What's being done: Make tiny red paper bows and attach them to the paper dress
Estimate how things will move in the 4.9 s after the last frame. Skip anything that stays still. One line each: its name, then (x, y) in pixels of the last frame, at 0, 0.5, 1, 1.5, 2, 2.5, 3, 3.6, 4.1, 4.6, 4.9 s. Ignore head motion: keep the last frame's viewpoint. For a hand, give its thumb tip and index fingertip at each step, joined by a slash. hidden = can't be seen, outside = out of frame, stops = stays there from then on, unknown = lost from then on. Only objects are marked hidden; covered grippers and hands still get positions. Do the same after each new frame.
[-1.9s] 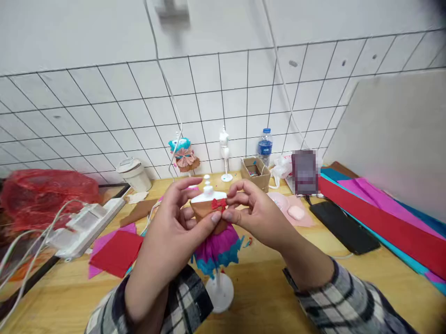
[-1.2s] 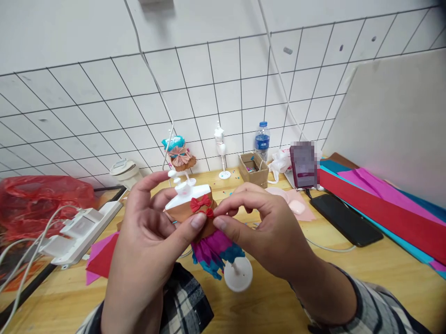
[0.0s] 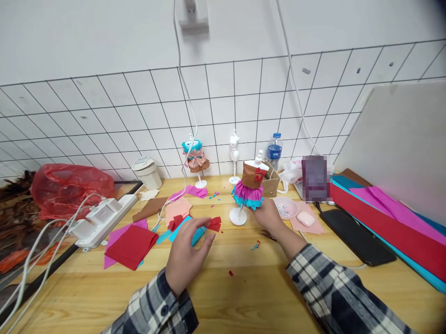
black thread snips: (268, 236) (268, 236) (268, 236) (268, 236) (268, 236) (268, 231) (246, 233) (251, 255) (256, 244) (262, 235) (242, 253)
long red paper strip: (215, 224) (215, 224) (215, 224) (215, 224) (215, 224) (222, 229) (217, 229) (205, 238) (235, 258) (231, 243) (226, 244)
left hand: (213, 230)/(210, 217) (221, 236)/(225, 232) (219, 236)/(227, 233) (203, 232)/(206, 228) (195, 241)/(191, 235) (220, 227)/(221, 228) (209, 220)/(212, 220) (208, 226)/(205, 230) (239, 261)/(237, 254) (232, 249)/(232, 251) (229, 246)/(230, 240)
right hand: (248, 205)/(247, 210) (246, 198)/(245, 203) (249, 198)/(246, 204) (268, 224)/(262, 221) (275, 235)/(268, 229) (270, 231)/(263, 229) (252, 235)/(246, 230) (257, 260)/(241, 254) (242, 247)/(242, 246) (252, 234)/(249, 248) (241, 246)/(241, 270)

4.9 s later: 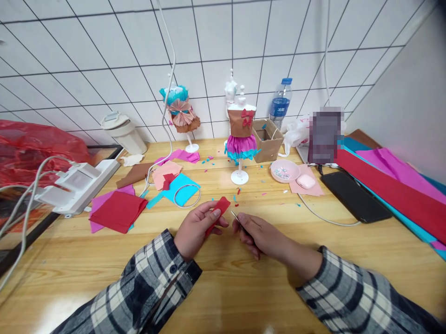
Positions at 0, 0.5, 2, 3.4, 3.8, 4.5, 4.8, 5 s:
black thread snips: (237, 219) (235, 226) hidden hidden hidden (241, 231) (245, 235) (244, 234)
long red paper strip: (218, 211) (224, 213) (229, 214) (230, 217) (229, 217) (227, 222) stops
left hand: (223, 211)/(224, 205) (227, 215)/(228, 208) (231, 219)/(233, 207) (233, 220)/(234, 209) (233, 220)/(235, 206) (234, 226)/(235, 220) (235, 227)/(234, 225) (235, 227)/(236, 226)

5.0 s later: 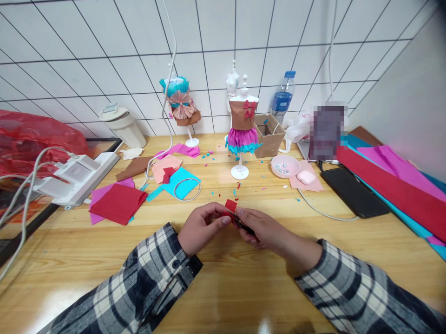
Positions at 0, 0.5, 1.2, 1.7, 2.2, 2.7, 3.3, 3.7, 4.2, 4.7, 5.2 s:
black thread snips: (243, 226) (244, 228) (247, 214) (256, 207) (259, 202) (259, 202) (272, 204) stops
long red paper strip: (226, 214) (227, 219) (225, 222) (212, 205) (205, 217) stops
thin white tape roll: (187, 189) (187, 189) (187, 189) (187, 189) (189, 188) (185, 175) (229, 202) (222, 204) (225, 208) (190, 188) (190, 190)
short white tape strip: hidden hidden hidden hidden hidden hidden hidden hidden (242, 217) (241, 215) (231, 219)
left hand: (234, 219)/(235, 219) (234, 223)/(235, 224) (230, 216)/(231, 217) (216, 208)/(217, 189) (193, 199)/(194, 193) (187, 188)/(185, 190) (225, 220)/(224, 218) (227, 222)/(229, 222) (223, 218)/(225, 223) (195, 197)/(196, 199) (224, 216)/(226, 225)
right hand: (236, 206)/(238, 227) (233, 209)/(236, 228) (241, 200)/(247, 216) (253, 210)/(257, 206) (251, 203)/(248, 198) (251, 202)/(246, 197) (237, 222)/(235, 211) (234, 218)/(235, 218) (245, 214)/(247, 220) (244, 216)/(247, 220) (236, 215)/(242, 215)

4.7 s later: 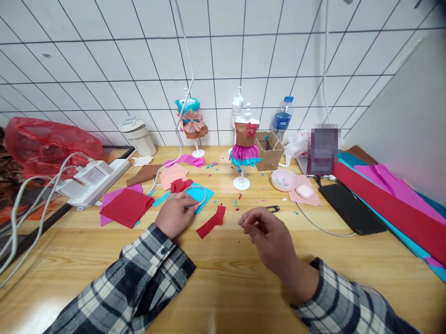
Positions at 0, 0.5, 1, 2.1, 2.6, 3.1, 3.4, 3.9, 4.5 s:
short white tape strip: (241, 224) (231, 227) (230, 223) (234, 232) (245, 214) (275, 140) (273, 143) (274, 147) hidden
left hand: (199, 205)/(200, 207) (225, 223)/(227, 233) (228, 224)/(235, 234) (234, 238)/(237, 242) (235, 253)/(240, 258) (235, 261)/(241, 266) (236, 264)/(241, 269) (237, 261)/(240, 266) (224, 253)/(230, 259)
right hand: (244, 225)/(246, 228) (237, 223)/(242, 224) (240, 226)/(238, 221) (236, 227)/(236, 231) (252, 207)/(252, 209) (280, 140)/(279, 140) (278, 145)/(275, 144) (279, 148)/(275, 145) (239, 251)/(227, 232)

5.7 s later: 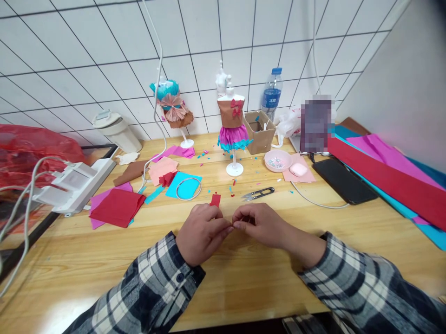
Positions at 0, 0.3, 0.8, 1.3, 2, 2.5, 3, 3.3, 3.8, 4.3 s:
black thread snips: (259, 194) (259, 194) (259, 194) (249, 197) (251, 196) (251, 196) (255, 194) (256, 195) (259, 193) (262, 190)
small red paper piece: (215, 199) (215, 199) (215, 199) (215, 199) (215, 199) (215, 199) (215, 199) (215, 199) (215, 199) (227, 207)
left hand: (231, 228)/(229, 229) (227, 222)/(224, 231) (230, 223)/(227, 234) (243, 237)/(237, 230) (249, 231)/(243, 224) (254, 227)/(245, 220) (249, 223)/(243, 220) (247, 223)/(243, 220) (202, 214)/(206, 209) (204, 212)/(208, 208)
right hand: (235, 226)/(234, 228) (235, 222)/(228, 216) (237, 222)/(228, 213) (255, 198)/(251, 197) (259, 196)/(255, 197) (258, 197)/(254, 197) (269, 194)/(262, 189) (269, 196)/(261, 190) (249, 202)/(242, 198) (236, 212)/(233, 211)

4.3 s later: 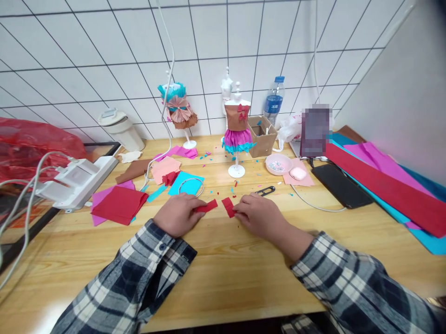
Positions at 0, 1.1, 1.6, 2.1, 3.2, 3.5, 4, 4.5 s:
small red paper piece: (229, 207) (233, 204) (233, 204) (234, 205) (237, 208) (237, 209) stops
left hand: (206, 211)/(209, 207) (233, 217)/(233, 218) stops

